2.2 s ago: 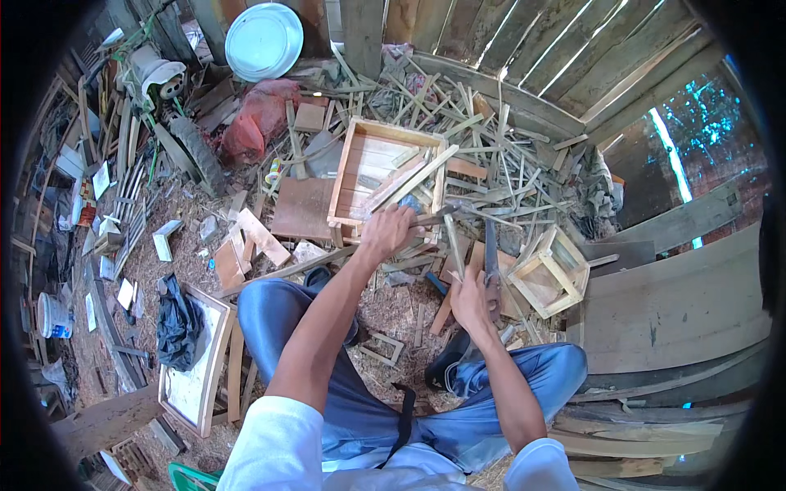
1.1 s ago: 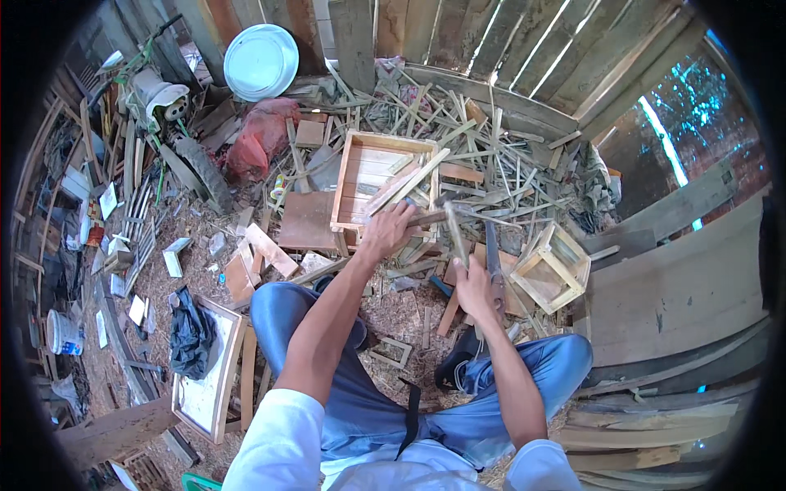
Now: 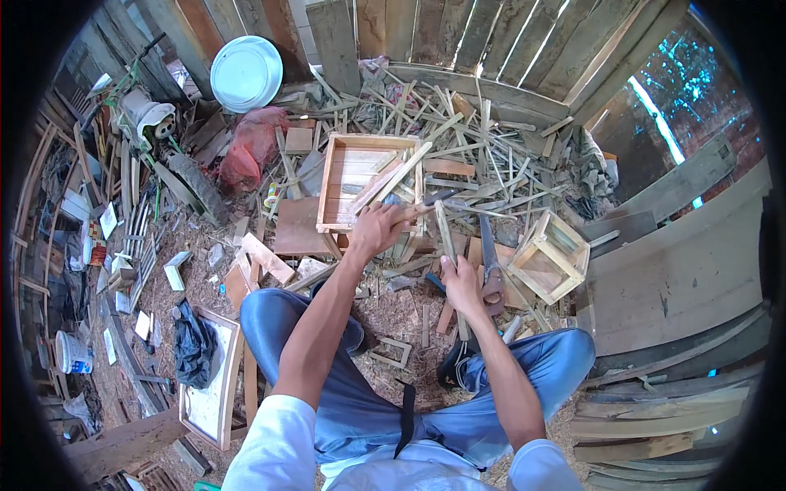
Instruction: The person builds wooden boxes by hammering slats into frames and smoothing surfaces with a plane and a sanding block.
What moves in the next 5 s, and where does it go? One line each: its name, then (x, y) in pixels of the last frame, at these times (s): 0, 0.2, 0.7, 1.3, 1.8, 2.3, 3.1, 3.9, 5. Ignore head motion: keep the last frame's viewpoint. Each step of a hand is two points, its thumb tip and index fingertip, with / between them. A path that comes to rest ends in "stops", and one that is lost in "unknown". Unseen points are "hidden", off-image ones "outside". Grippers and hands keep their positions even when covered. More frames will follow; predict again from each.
wooden-handled hammer: (447, 241) (457, 233) (457, 235) (440, 245) (435, 236) (424, 243) (428, 235) (437, 236) (431, 241)
right hand: (444, 254)/(449, 264) (452, 244)/(447, 259) (452, 249)/(450, 262) (445, 262)/(453, 264) (447, 258)/(456, 259) (435, 267)/(441, 262) (441, 261)/(444, 254) (447, 256)/(450, 257) (442, 261)/(447, 262)

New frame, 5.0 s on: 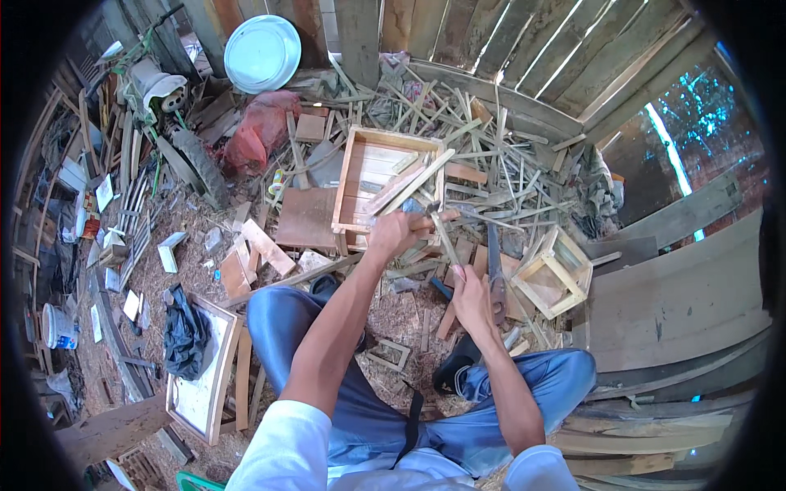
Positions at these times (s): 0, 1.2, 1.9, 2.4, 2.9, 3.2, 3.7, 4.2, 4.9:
wooden-handled hammer: (448, 247) (472, 220) (451, 247) (478, 229) (474, 226) (457, 238) (486, 221) (457, 246) (491, 228)
left hand: (428, 227)/(419, 217) (427, 226)/(415, 221) (429, 224)/(421, 215) (427, 213)/(420, 208) (420, 209)/(411, 213) (421, 209)/(411, 215) (421, 207)/(412, 211) (425, 206)/(417, 210) (425, 215)/(423, 207)
right hand: (458, 269)/(462, 270) (475, 252)/(476, 257) (463, 262)/(464, 273) (485, 251)/(474, 270) (475, 250)/(465, 269) (466, 256)/(465, 266) (480, 248)/(477, 254) (468, 260)/(470, 264) (496, 248)/(486, 264)

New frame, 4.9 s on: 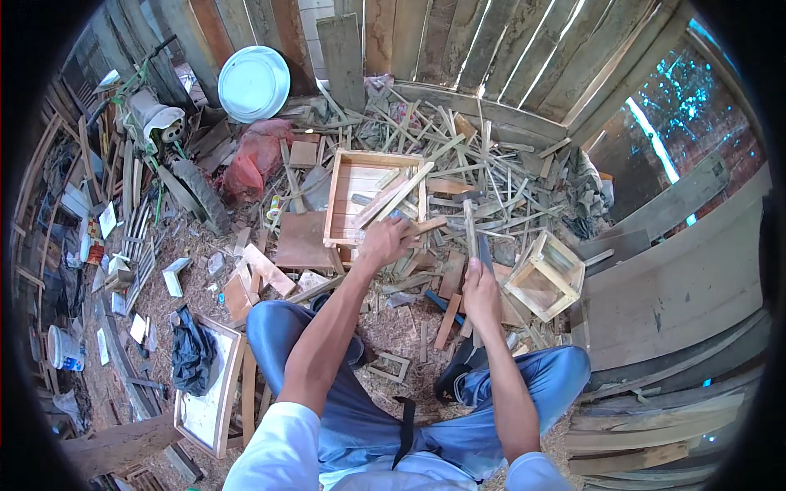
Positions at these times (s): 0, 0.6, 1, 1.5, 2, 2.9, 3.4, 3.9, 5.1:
wooden-handled hammer: (472, 238) (444, 250) (440, 256) (468, 234) (446, 260) (442, 251) (462, 227) (461, 239) (467, 235)
right hand: (477, 257)/(470, 273) (453, 264)/(451, 282) (452, 273)/(452, 284) (463, 263)/(466, 268) (451, 279)/(454, 287) (453, 265)/(457, 274) (464, 254)/(461, 261) (457, 271)/(460, 270) (455, 267)/(467, 262)

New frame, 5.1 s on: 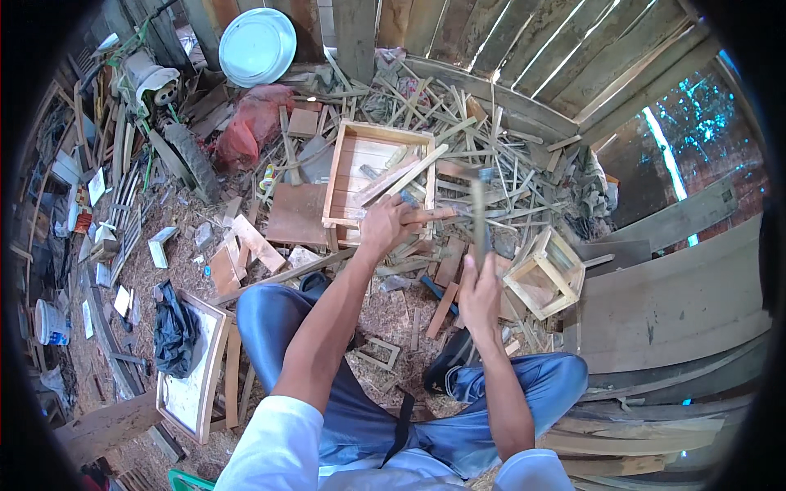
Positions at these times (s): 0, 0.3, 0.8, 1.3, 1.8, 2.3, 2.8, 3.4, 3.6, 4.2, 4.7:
wooden-handled hammer: (479, 226) (452, 244) (464, 232) (480, 219) (472, 236) (488, 229) (469, 239) (454, 246) (484, 223) (453, 243) (455, 243)
short wooden slat: (421, 216) (416, 218) (421, 217) (420, 216) (423, 213) (435, 187) (428, 205) (422, 215) stops
left hand: (419, 223)/(409, 211) (419, 223)/(410, 211) (420, 224)/(409, 213) (419, 223)/(409, 210) (418, 222)/(410, 208) (427, 193)/(423, 187) (424, 210)/(416, 201) (421, 221)/(412, 211) stops
right hand: (464, 259)/(476, 254) (456, 266)/(469, 261) (460, 262)/(470, 263) (465, 257)/(474, 259) (467, 265)/(475, 263) (481, 254)/(486, 251) (468, 259)/(478, 255) (454, 262)/(459, 266) (473, 252)/(475, 259) (461, 265)/(470, 262) (457, 265)/(463, 266)

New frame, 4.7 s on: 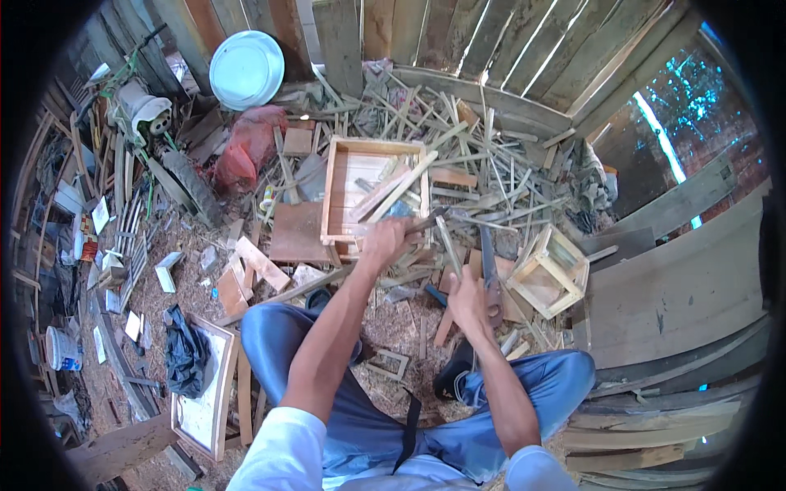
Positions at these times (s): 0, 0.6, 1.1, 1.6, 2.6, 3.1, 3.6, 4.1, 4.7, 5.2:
wooden-handled hammer: (451, 249) (470, 233) (485, 235) (497, 249) (447, 309) stops
short wooden slat: (415, 227) (418, 218) (430, 210) (437, 228) (441, 284) (450, 254) (418, 212) (411, 211) (407, 226) (406, 230)
hand saw: (489, 264) (489, 264) (489, 264) (489, 264) (486, 267) (500, 255) (492, 228) (448, 232) (473, 225) (459, 261)
left hand: (418, 229)/(408, 222) (418, 221)/(404, 217) (423, 225)/(424, 199) (432, 250)/(423, 225) (433, 294)/(431, 279) (443, 260)/(437, 245) (410, 212)/(408, 210) (419, 216)/(404, 206) (399, 245)/(404, 212) (414, 231)/(408, 218)
right hand: (455, 270)/(462, 271) (468, 260)/(476, 256) (481, 257)/(485, 258) (490, 268)/(495, 264) (482, 306)/(495, 317) (500, 256)/(494, 259) (500, 276)/(489, 294) (470, 273)/(465, 297) (497, 270)/(492, 298) (489, 313)/(485, 340)

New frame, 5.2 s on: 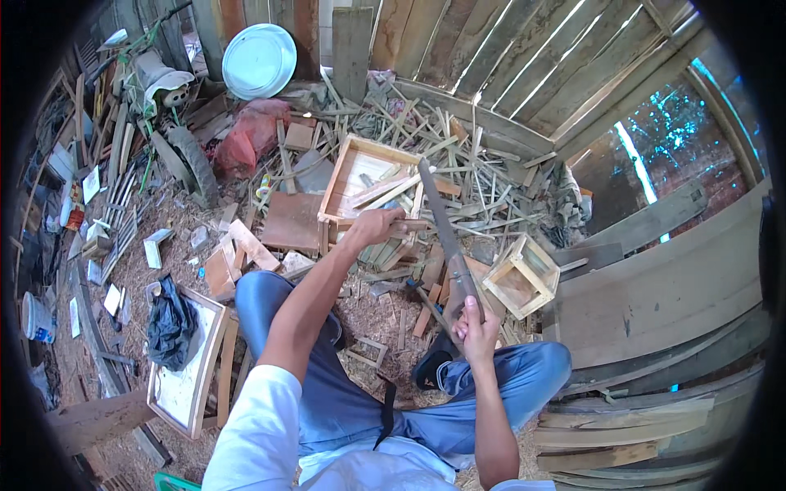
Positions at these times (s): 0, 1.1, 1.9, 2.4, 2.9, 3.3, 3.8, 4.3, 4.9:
short wooden slat: (400, 225) (378, 226) (381, 225) (382, 222) (379, 219) (379, 223) stops
hand saw: (450, 247) (431, 263) (436, 277) (437, 266) (423, 225) (421, 218) (422, 232) (437, 271) (432, 251)
left hand: (408, 225)/(403, 214) (411, 210)/(395, 217) (412, 210)/(395, 217) (414, 213)/(396, 220) (410, 210)/(395, 219) (405, 205)/(392, 217) stops
right hand: (474, 293)/(468, 318) (439, 298)/(436, 319) (446, 301)/(445, 321) (443, 285)/(443, 308) (433, 265)/(435, 289) (429, 254)/(430, 278) (435, 268)/(436, 290) (443, 296)/(441, 316) (440, 281)/(438, 303)

